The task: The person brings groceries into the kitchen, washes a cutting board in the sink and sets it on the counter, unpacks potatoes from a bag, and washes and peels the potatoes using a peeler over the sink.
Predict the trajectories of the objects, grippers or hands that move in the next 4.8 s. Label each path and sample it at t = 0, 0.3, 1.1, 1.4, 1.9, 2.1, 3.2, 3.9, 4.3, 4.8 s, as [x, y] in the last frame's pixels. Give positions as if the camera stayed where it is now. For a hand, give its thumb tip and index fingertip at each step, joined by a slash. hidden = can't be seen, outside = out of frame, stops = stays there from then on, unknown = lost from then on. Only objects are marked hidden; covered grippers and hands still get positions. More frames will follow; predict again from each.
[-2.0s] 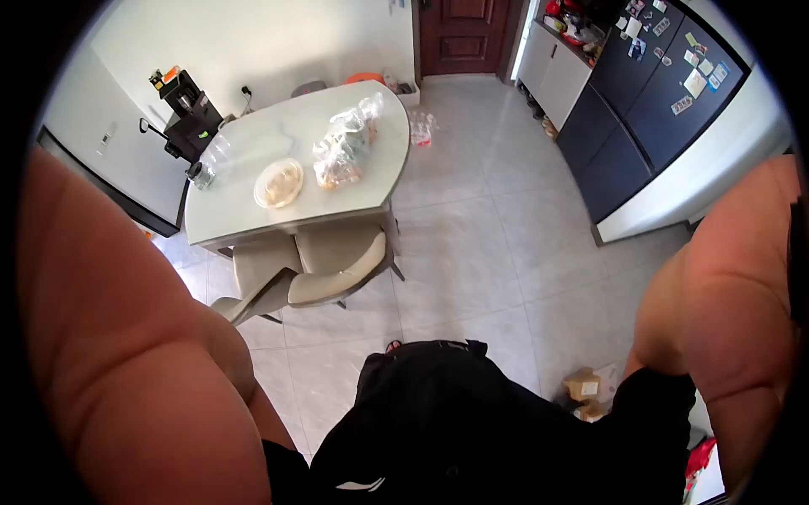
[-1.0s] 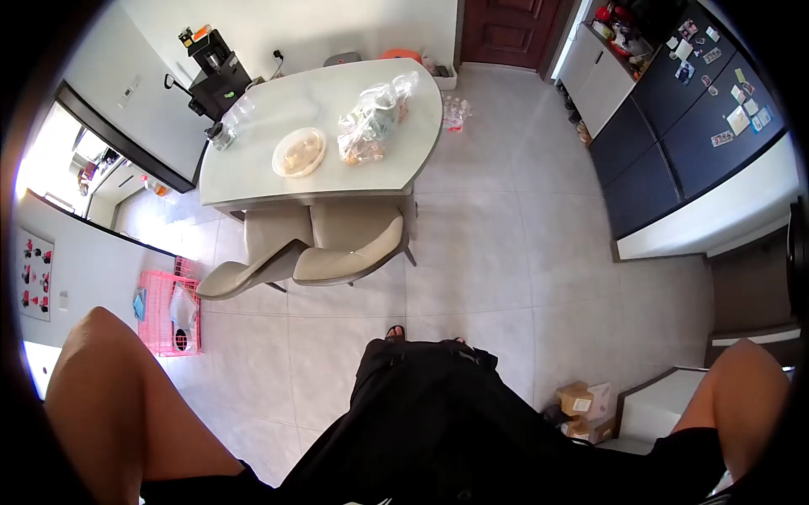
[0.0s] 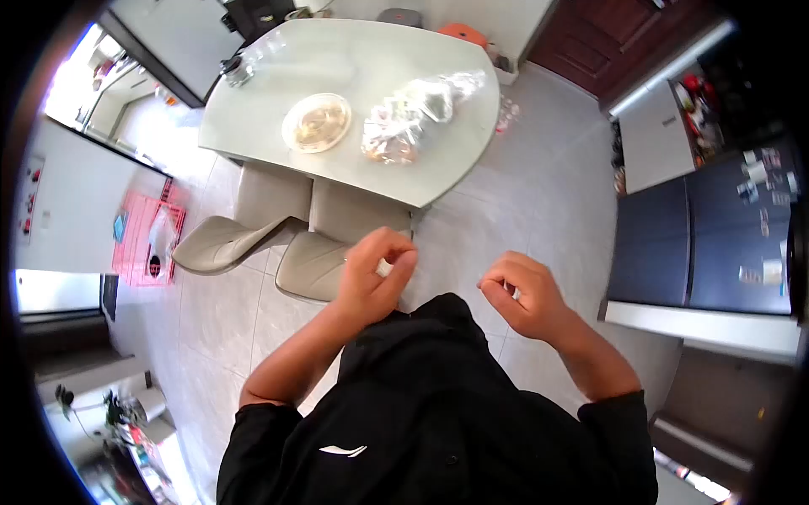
clear plastic bag of vegetables: [407, 121] [407, 121] [417, 109] [407, 116] [391, 122] [330, 175] [129, 282] [131, 124] [128, 96] [117, 90]
left hand: [407, 262]/[404, 260] [423, 160]/[414, 141] [402, 112]/[391, 103] [381, 116]/[374, 127] [327, 143]/[332, 138] [207, 286]/[200, 254] [77, 302]/[80, 292] [94, 128]/[98, 123] [98, 101]/[102, 99] [94, 88]/[96, 89]
right hand: [490, 289]/[490, 290] [469, 177]/[466, 165] [463, 39]/[462, 48] [443, 86]/[431, 83] [423, 36]/[407, 35] [356, 14]/[321, 12] [102, 217]/[102, 217] [130, 86]/[132, 85] [122, 67]/[123, 67] [113, 67]/[115, 66]

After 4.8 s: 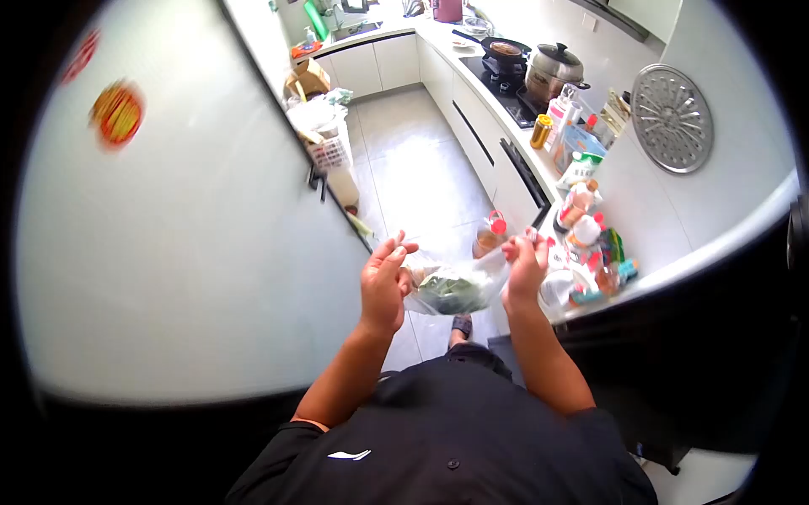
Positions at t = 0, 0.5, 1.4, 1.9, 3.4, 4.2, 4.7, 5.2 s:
clear plastic bag of vegetables: [451, 287] [402, 115] [374, 32] [370, 8] [383, 0] outside outside [400, 8]
round clear plastic container: hidden hidden [423, 11] [443, 27] [417, 16] stops
white plate with food scraps: [461, 43] [461, 43] [461, 43] [461, 43] [458, 39] [442, 24] [454, 17] [454, 17]
left hand: [398, 252]/[402, 233] [363, 72]/[366, 73] [351, 7]/[353, 9] outside outside outside outside outside
right hand: [521, 239]/[524, 230] [438, 74]/[441, 74] [409, 23]/[408, 24] [443, 27]/[444, 35] [445, 43]/[445, 50] [438, 28]/[440, 30] [432, 14]/[432, 18] [410, 6]/[415, 4]

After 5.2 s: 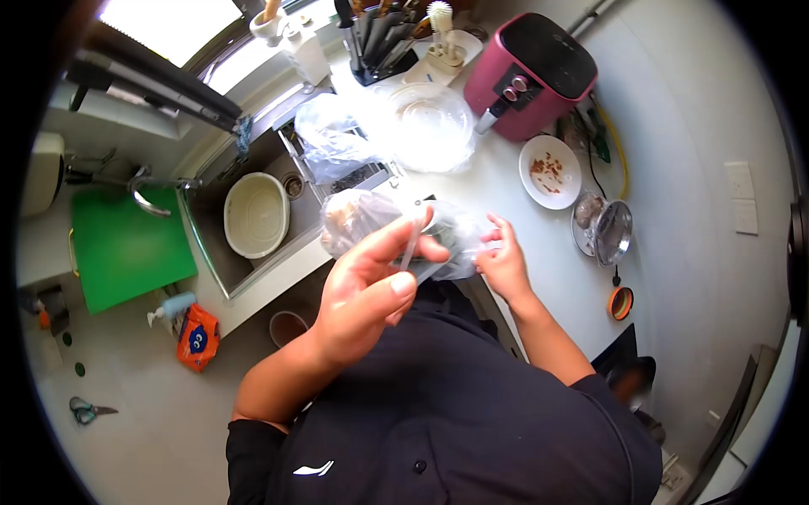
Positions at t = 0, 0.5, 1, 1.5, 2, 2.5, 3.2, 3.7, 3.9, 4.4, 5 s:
clear plastic bag of vegetables: [423, 234] [524, 222] [513, 215] [509, 202] stops
cream plastic colander basin: [257, 215] [257, 215] [257, 215] [260, 213] [235, 217] [276, 158] [566, 38] [554, 38] stops
left hand: [398, 275]/[421, 211] [531, 165]/[524, 144] [414, 192]/[409, 169] [246, 245]/[246, 247] [213, 241]/[210, 242] [249, 203]/[246, 196] [521, 30]/[512, 41] [179, 231]/[178, 228] [169, 202]/[166, 189] [200, 204]/[198, 199] [235, 188]/[249, 188]
right hand: [479, 252]/[490, 215] [566, 253]/[571, 241] [584, 265]/[594, 245] [354, 182]/[346, 160] [270, 212]/[265, 203] [375, 204]/[379, 192] [460, 204]/[473, 188] [270, 220]/[275, 236] [233, 216]/[240, 222] [240, 184]/[232, 189] [243, 185]/[245, 187]

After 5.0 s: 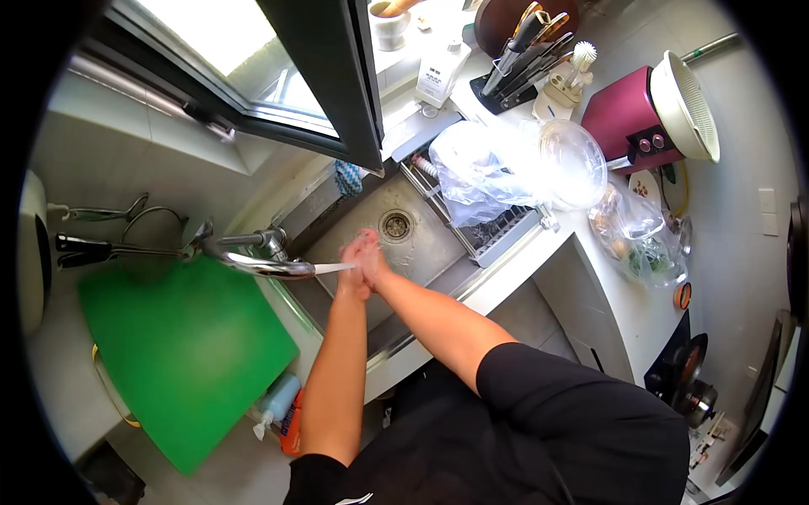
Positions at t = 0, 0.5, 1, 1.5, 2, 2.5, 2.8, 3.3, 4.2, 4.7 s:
green cutting board: [187, 353] [187, 353] [187, 353] [187, 353] [187, 353] [187, 353] [187, 353] [187, 353] [194, 354] [308, 395]
left hand: [349, 239]/[368, 238] [345, 230]/[353, 234] [347, 241]/[363, 241] [346, 233]/[350, 235] [336, 245]/[354, 241] [296, 246]/[301, 243] [342, 260]/[342, 259] [379, 286]/[363, 270] [148, 409]/[143, 406] [287, 491]/[282, 497]
right hand: [350, 233]/[347, 234] [341, 234]/[340, 239] [346, 238]/[342, 238] [335, 244]/[332, 250] [334, 251]/[336, 250] [338, 239]/[328, 248] [363, 253]/[370, 255] [380, 275]/[378, 266] [408, 275]/[403, 258] [406, 268]/[402, 253]

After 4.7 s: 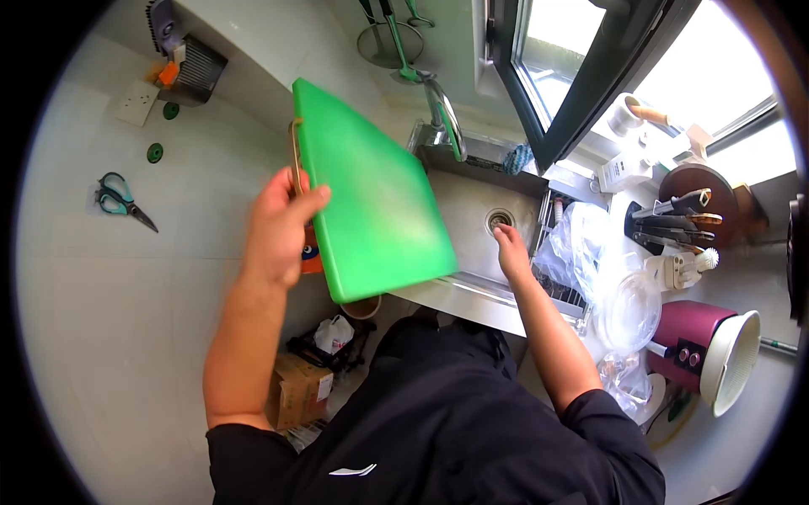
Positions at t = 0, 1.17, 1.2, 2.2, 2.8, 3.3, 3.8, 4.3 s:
green cutting board: [373, 202] [435, 233] [435, 232] [434, 250] [463, 245] stops
left hand: [326, 188]/[314, 187] [417, 243]/[406, 237] [416, 243]/[405, 237] [417, 292]/[417, 294] [454, 204]/[458, 207] [482, 187]/[489, 199] [430, 231]/[423, 220] [489, 191]/[499, 202]
right hand: [494, 231]/[498, 227] [404, 192]/[411, 167] [414, 186]/[422, 168] [465, 190]/[456, 193] [478, 195]/[466, 195] [477, 189]/[475, 193] [478, 208]/[496, 199] [485, 193]/[477, 194]

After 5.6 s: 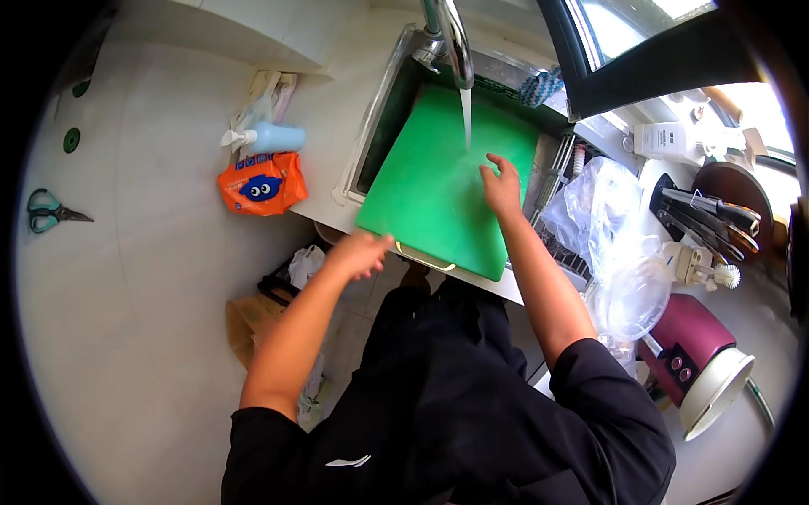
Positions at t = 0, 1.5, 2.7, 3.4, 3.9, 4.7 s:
green cutting board: [449, 183] [435, 186] [429, 175] [426, 152] [415, 181] [399, 185]
left hand: [394, 235]/[384, 249] [406, 171]/[417, 143] [384, 183]/[390, 154] [377, 172]/[382, 139] [370, 195]/[377, 165] [350, 211]/[347, 173]
right hand: [482, 167]/[490, 156] [474, 103]/[486, 102] [384, 134]/[394, 103] [432, 229]/[437, 170] [441, 122]/[452, 118] [480, 157]/[500, 159]

